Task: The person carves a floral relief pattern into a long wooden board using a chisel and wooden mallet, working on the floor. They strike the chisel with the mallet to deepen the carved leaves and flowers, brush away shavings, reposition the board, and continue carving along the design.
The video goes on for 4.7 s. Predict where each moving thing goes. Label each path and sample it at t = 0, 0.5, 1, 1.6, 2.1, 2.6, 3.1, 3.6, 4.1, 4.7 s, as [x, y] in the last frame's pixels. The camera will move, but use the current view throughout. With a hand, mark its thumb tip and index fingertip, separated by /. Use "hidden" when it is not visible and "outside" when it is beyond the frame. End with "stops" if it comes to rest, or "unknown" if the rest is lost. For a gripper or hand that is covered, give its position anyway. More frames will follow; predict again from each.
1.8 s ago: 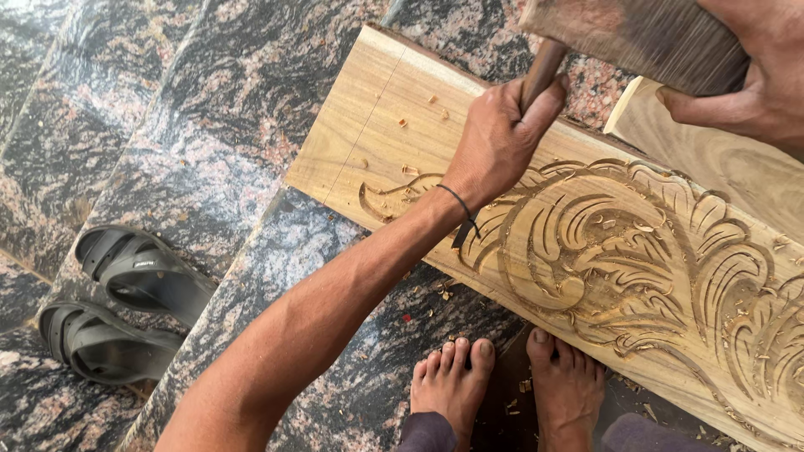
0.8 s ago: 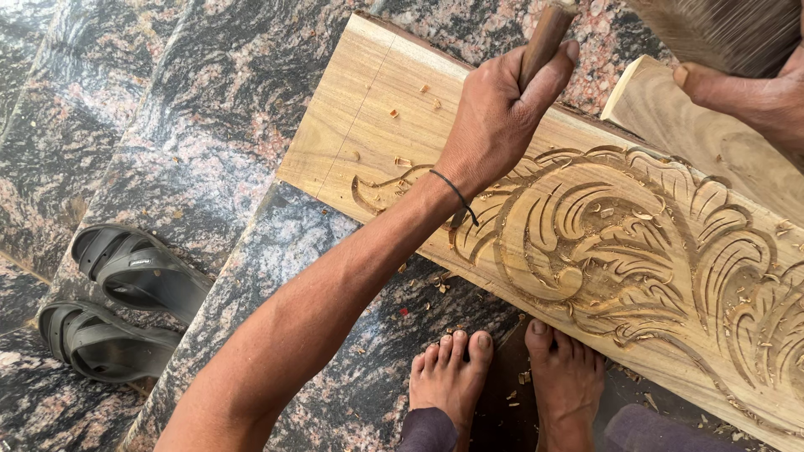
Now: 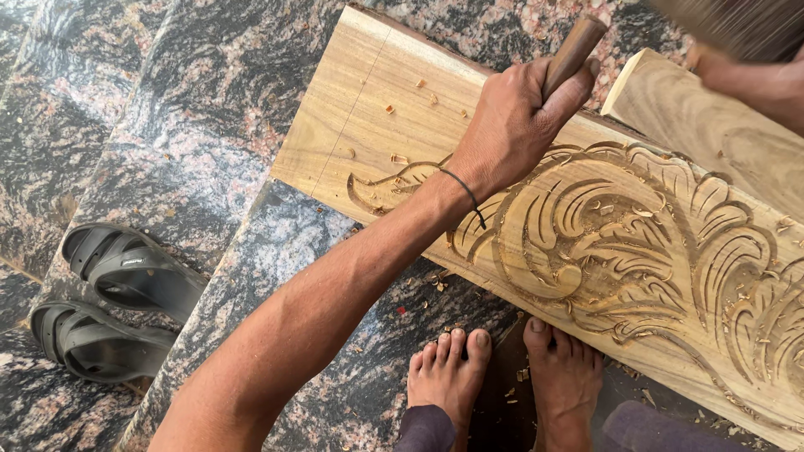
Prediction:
wooden-handled chisel: [536, 108] [516, 112] [496, 117] [465, 116] [456, 123] [445, 136] [434, 151] [451, 124] [512, 120] [486, 120]
wooden block mallet: [729, 25] [669, 19] [612, 8] [563, 2] [533, 2] outside outside outside [600, 5] outside
left hand: [588, 71]/[566, 93] [566, 68]/[541, 107] [542, 62]/[527, 90] [499, 56]/[487, 104] [484, 55]/[467, 110] [468, 72]/[459, 117] [436, 76]/[432, 137] [487, 54]/[472, 110] [574, 67]/[540, 110] [531, 67]/[511, 111]

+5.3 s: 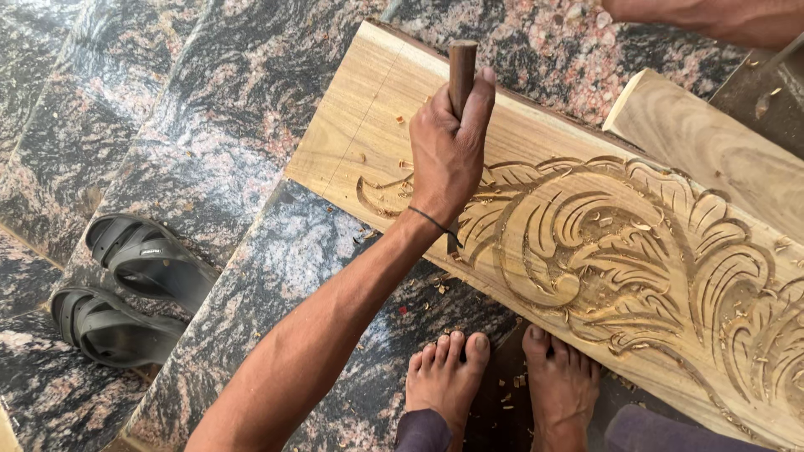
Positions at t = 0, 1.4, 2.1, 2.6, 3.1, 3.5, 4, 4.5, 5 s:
wooden-handled chisel: [459, 138] [412, 177] [470, 140] [514, 128] [501, 131] [475, 135] [454, 138] [431, 146] [409, 164]
wooden block mallet: hidden [446, 17] outside [611, 10] outside [565, 15] [524, 21] hidden hidden
left hand: [486, 75]/[472, 127] [405, 109]/[415, 155] [502, 79]/[499, 124] [567, 81]/[550, 114] [549, 82]/[522, 123] [514, 81]/[500, 129] [477, 79]/[466, 129] [445, 87]/[441, 136] [413, 105]/[424, 147]
right hand: [533, 346]/[538, 323] [538, 332]/[546, 315] [544, 331]/[561, 321] [547, 338]/[551, 322] [544, 341]/[551, 319] [541, 336]/[549, 318] [543, 335]/[553, 322] [541, 335]/[554, 323] [543, 328]/[557, 321]

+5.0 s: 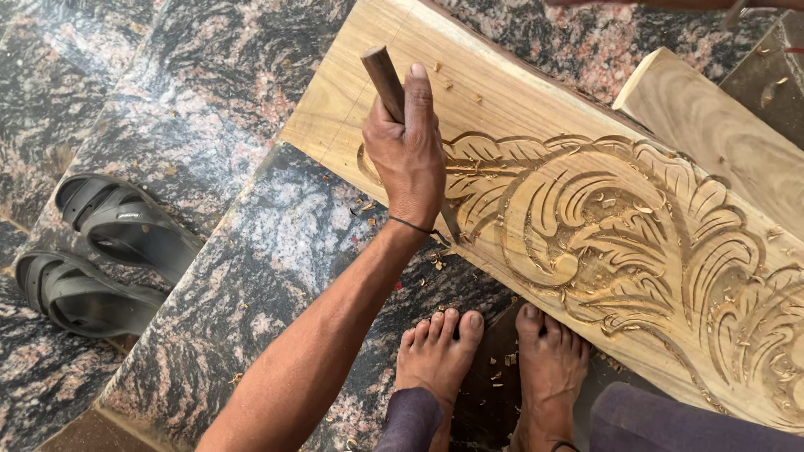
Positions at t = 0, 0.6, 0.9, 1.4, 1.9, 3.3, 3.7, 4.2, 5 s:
wooden-handled chisel: [410, 136] [397, 152] [405, 152] [465, 95] [589, 116] [620, 139] [606, 128] [618, 129] [589, 124]
wooden block mallet: hidden hidden [422, 26] [656, 40] [796, 94] hidden hidden [795, 67] [752, 57]
left hand: [418, 72]/[426, 118] [393, 88]/[402, 124] [401, 89]/[408, 133] [476, 5]/[488, 86] [643, 69]/[644, 84] [707, 96]/[670, 131] [687, 76]/[658, 111] [705, 84]/[672, 121] [665, 75]/[632, 111]
right hand: [529, 312]/[542, 306] [529, 308]/[545, 306] [531, 305]/[546, 304] [531, 316]/[536, 305] [523, 327]/[533, 321] [523, 337]/[542, 331] [527, 336]/[542, 328] [528, 333]/[542, 328] [528, 327]/[543, 323]

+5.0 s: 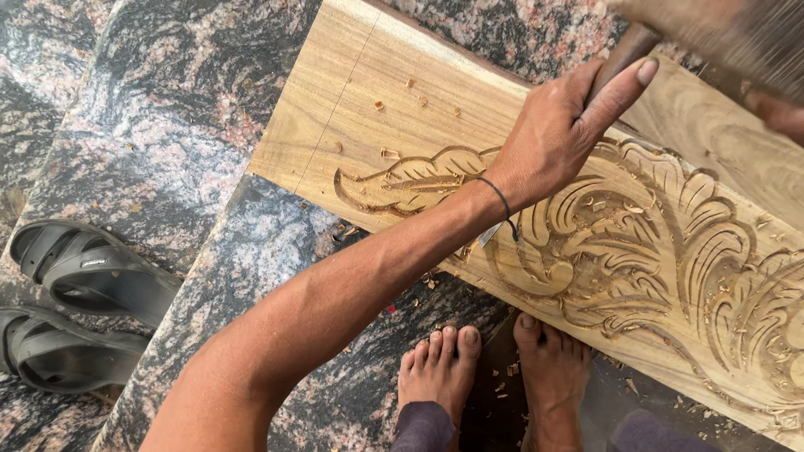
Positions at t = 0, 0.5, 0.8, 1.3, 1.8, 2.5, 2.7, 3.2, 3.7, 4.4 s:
wooden-handled chisel: [572, 123] [561, 122] [556, 123] [544, 124] [515, 122] [538, 116] [539, 120] [529, 123] [529, 130] [533, 117]
wooden block mallet: [722, 35] [710, 32] [707, 28] [691, 27] [698, 23] [708, 16] [686, 19] [747, 14] [769, 9] [764, 30]
left hand: [646, 70]/[613, 106] [631, 66]/[602, 99] [623, 68]/[595, 105] [606, 71]/[585, 96] [563, 69]/[553, 93] [594, 70]/[579, 82] [598, 64]/[580, 75] [577, 76]/[566, 83] [584, 85]/[567, 98] [586, 70]/[571, 104]
right hand: [526, 323]/[540, 317] [523, 324]/[532, 312] [525, 322]/[531, 310] [525, 321]/[529, 308] [525, 321]/[526, 304] [525, 318]/[532, 302] stops

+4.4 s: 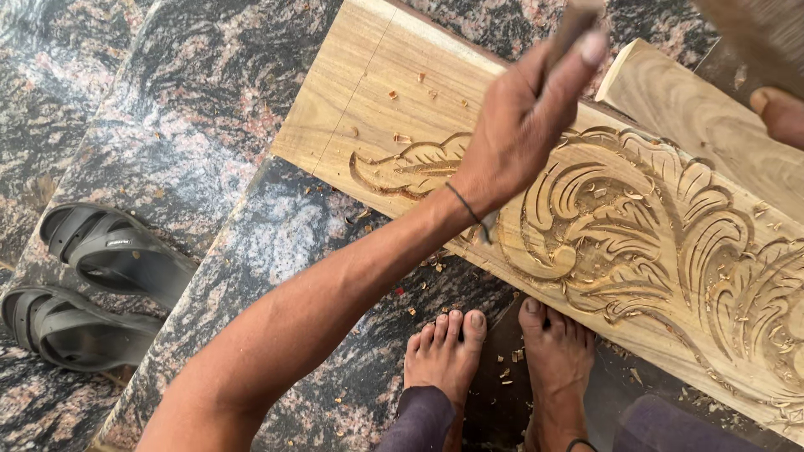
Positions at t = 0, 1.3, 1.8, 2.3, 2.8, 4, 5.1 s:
wooden-handled chisel: [538, 108] [538, 121] [534, 126] [524, 121] [535, 136] [583, 178] [400, 131]
wooden block mallet: [760, 38] [752, 37] [691, 41] [740, 41] [682, 52] [741, 119] [634, 162]
left hand: [587, 60]/[574, 97] [588, 72]/[576, 79] [584, 79]/[573, 91] [569, 72]/[558, 93] [587, 95]/[575, 97] [658, 170]/[638, 159] [392, 61]/[399, 70]

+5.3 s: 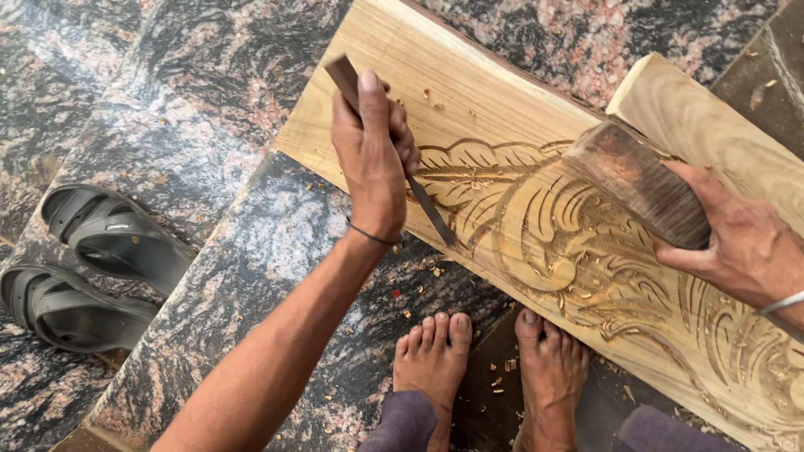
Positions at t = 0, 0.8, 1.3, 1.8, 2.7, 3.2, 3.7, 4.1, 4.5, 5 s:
wooden-handled chisel: [392, 146] [387, 163] [395, 167] [400, 165] [581, 264] [437, 170] [405, 158] [380, 172] [404, 161] [405, 170]
wooden block mallet: [641, 185] [454, 92] [345, 38] [423, 29] outside [694, 111] [666, 126] [641, 128] [585, 28] [408, 48]
left hand: [372, 78]/[390, 98] [369, 101]/[382, 148] [387, 107]/[404, 144] [392, 110]/[408, 149] [664, 277]/[642, 271] [457, 116]/[456, 173] [406, 98]/[416, 140] [356, 118]/[375, 152] [395, 102]/[401, 141] [396, 113]/[406, 154]
right hand: [531, 312]/[546, 311] [541, 299]/[553, 298] [552, 299]/[559, 305] [552, 298]/[559, 299] [597, 246]/[609, 216] [689, 212]/[706, 108] [665, 225]/[684, 119] [665, 230]/[683, 133] [536, 312]/[539, 292] [539, 312]/[543, 298]

